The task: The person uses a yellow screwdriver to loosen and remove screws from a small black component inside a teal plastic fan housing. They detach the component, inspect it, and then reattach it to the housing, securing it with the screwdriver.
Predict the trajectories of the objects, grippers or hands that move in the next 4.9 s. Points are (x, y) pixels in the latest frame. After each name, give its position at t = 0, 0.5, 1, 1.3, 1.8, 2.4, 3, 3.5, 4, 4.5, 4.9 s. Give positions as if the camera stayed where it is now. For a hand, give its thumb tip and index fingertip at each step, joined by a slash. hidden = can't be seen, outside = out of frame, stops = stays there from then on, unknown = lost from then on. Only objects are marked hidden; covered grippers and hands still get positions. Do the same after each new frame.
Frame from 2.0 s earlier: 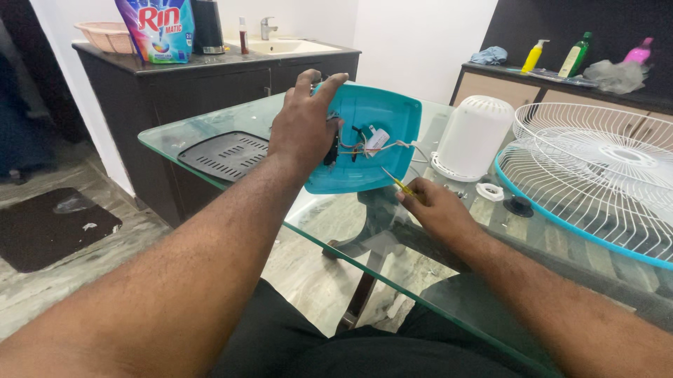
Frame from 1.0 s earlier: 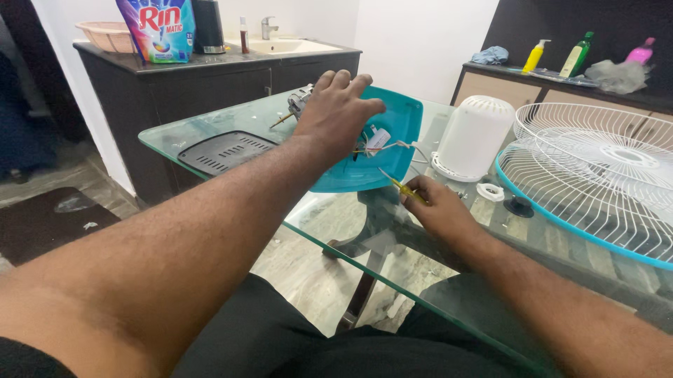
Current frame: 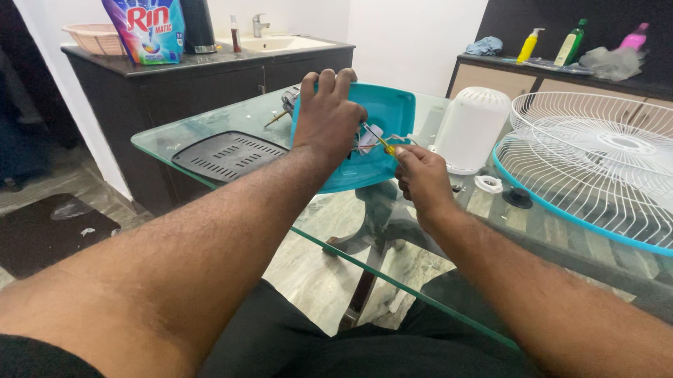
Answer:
yellow screwdriver: (387, 147) (388, 144) (388, 142) (391, 137) (392, 132) (391, 133) (391, 128) (388, 136) (391, 134) (393, 134) (388, 130)
right hand: (399, 151)/(388, 152) (401, 143)/(386, 151) (401, 138)/(387, 149) (399, 128)/(389, 151) (391, 134)/(398, 137) (395, 121)/(393, 137) (389, 133)/(396, 127) (380, 142)/(388, 137) (394, 136)/(393, 148) (394, 137)/(396, 146) (395, 130)/(391, 135)

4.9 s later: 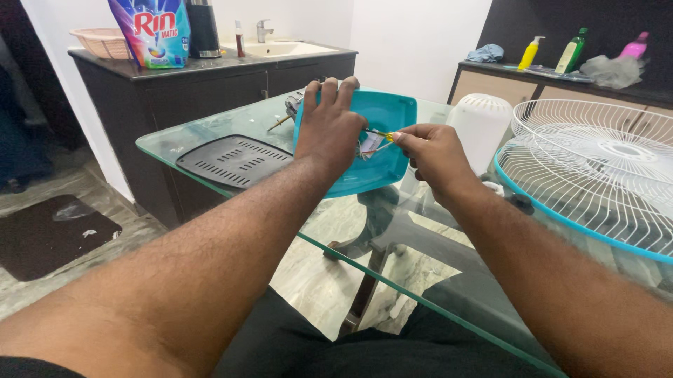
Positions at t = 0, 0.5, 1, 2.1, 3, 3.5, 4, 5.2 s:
right hand: (396, 136)/(393, 142) (403, 137)/(396, 149) (394, 136)/(396, 144) (389, 134)/(394, 123) (409, 121)/(398, 157) (380, 145)/(382, 138) (403, 138)/(406, 143) (399, 132)/(400, 142)

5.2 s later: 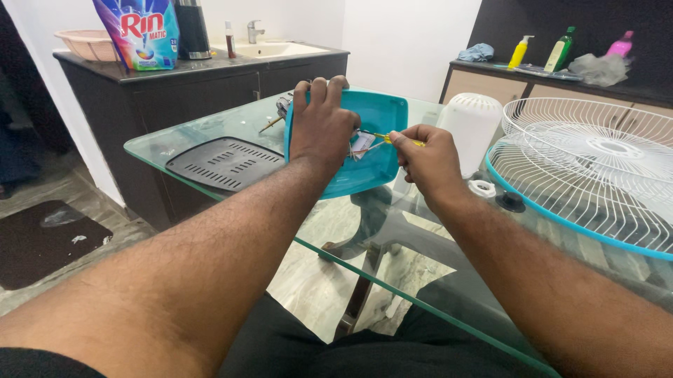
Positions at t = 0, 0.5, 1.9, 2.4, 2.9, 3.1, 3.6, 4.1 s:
right hand: (392, 133)/(392, 143) (391, 134)/(392, 139) (385, 137)/(395, 132) (388, 145)/(395, 138) (384, 138)/(392, 131) (386, 135)/(394, 138) (386, 148)/(387, 140) (386, 149)/(390, 143)

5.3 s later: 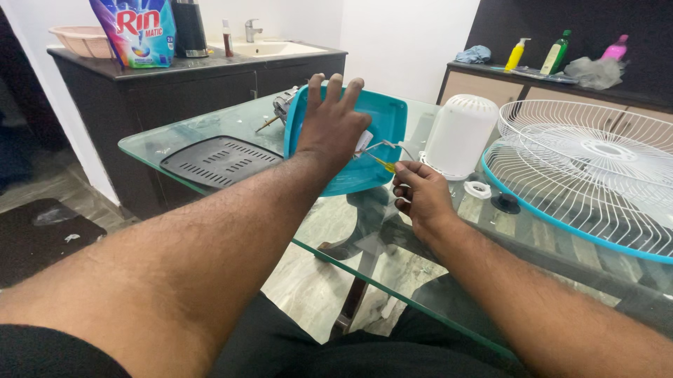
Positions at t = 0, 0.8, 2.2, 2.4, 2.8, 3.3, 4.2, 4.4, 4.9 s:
teal plastic fan housing: (346, 141) (346, 140) (346, 140) (348, 138) (347, 138) (365, 116) (353, 130) (349, 136) (349, 135)
yellow screwdriver: (389, 167) (389, 166) (394, 167) (393, 168) (395, 168) (394, 162) (382, 170) (382, 172) (377, 179)
black switch block: hidden hidden hidden hidden hidden (351, 103) (328, 133) (323, 140) (323, 139)
small white capacitor: (364, 141) (362, 142) (363, 144) (363, 144) (364, 146) (377, 146) (362, 174) stops
left hand: (352, 136)/(356, 129) (358, 135)/(360, 134) (359, 135)/(357, 139) (358, 134)/(356, 140) (360, 137)/(357, 140) (365, 165)/(365, 157) (363, 194)/(352, 194) (362, 196)/(354, 196) (358, 191)/(358, 191)
right hand: (397, 166)/(396, 167) (398, 166)/(397, 168) (403, 164)/(401, 166) (403, 165)/(401, 166) (405, 165)/(402, 165) (406, 162)/(403, 165) (388, 180)/(388, 174) (378, 186)/(376, 178) (364, 199)/(365, 192)

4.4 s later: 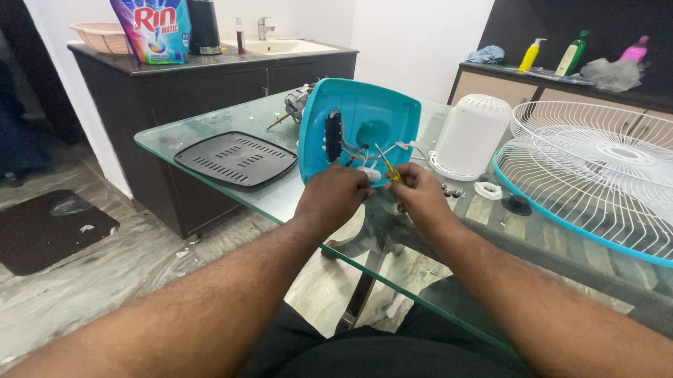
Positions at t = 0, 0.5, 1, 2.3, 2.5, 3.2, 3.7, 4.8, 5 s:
yellow screwdriver: (391, 170) (386, 176) (402, 174) (420, 206) (414, 201) hidden hidden hidden hidden
left hand: (372, 193)/(363, 193) (368, 188)/(368, 188) (369, 188)/(367, 187) (365, 187)/(362, 187) (364, 189)/(363, 187) (369, 192)/(365, 192) (369, 195)/(367, 193) (363, 189)/(365, 187) (356, 177)/(355, 166)
right hand: (387, 184)/(385, 176) (373, 196)/(374, 189) (396, 189)/(401, 184) (407, 209)/(420, 196) (408, 206)/(420, 200) (337, 138)/(354, 125) (330, 140)/(349, 138) (331, 132)/(347, 135) (333, 131)/(348, 138)

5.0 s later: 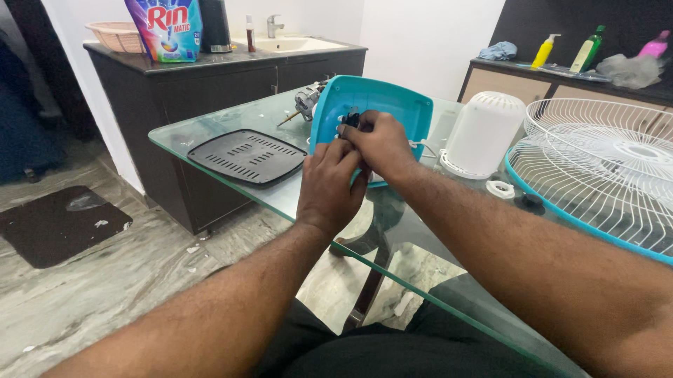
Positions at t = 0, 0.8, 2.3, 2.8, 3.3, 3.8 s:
black switch block: (349, 126) (346, 138) stops
left hand: (363, 175)/(362, 164) (325, 176)/(304, 154) (324, 179)/(310, 162) (326, 179)/(310, 161) (322, 174)/(313, 161) (330, 163)/(322, 167)
right hand: (339, 129)/(354, 136) (337, 132)/(352, 137) (340, 132)/(348, 139) (341, 134)/(349, 142) (360, 152)/(361, 146) (345, 144)/(353, 148)

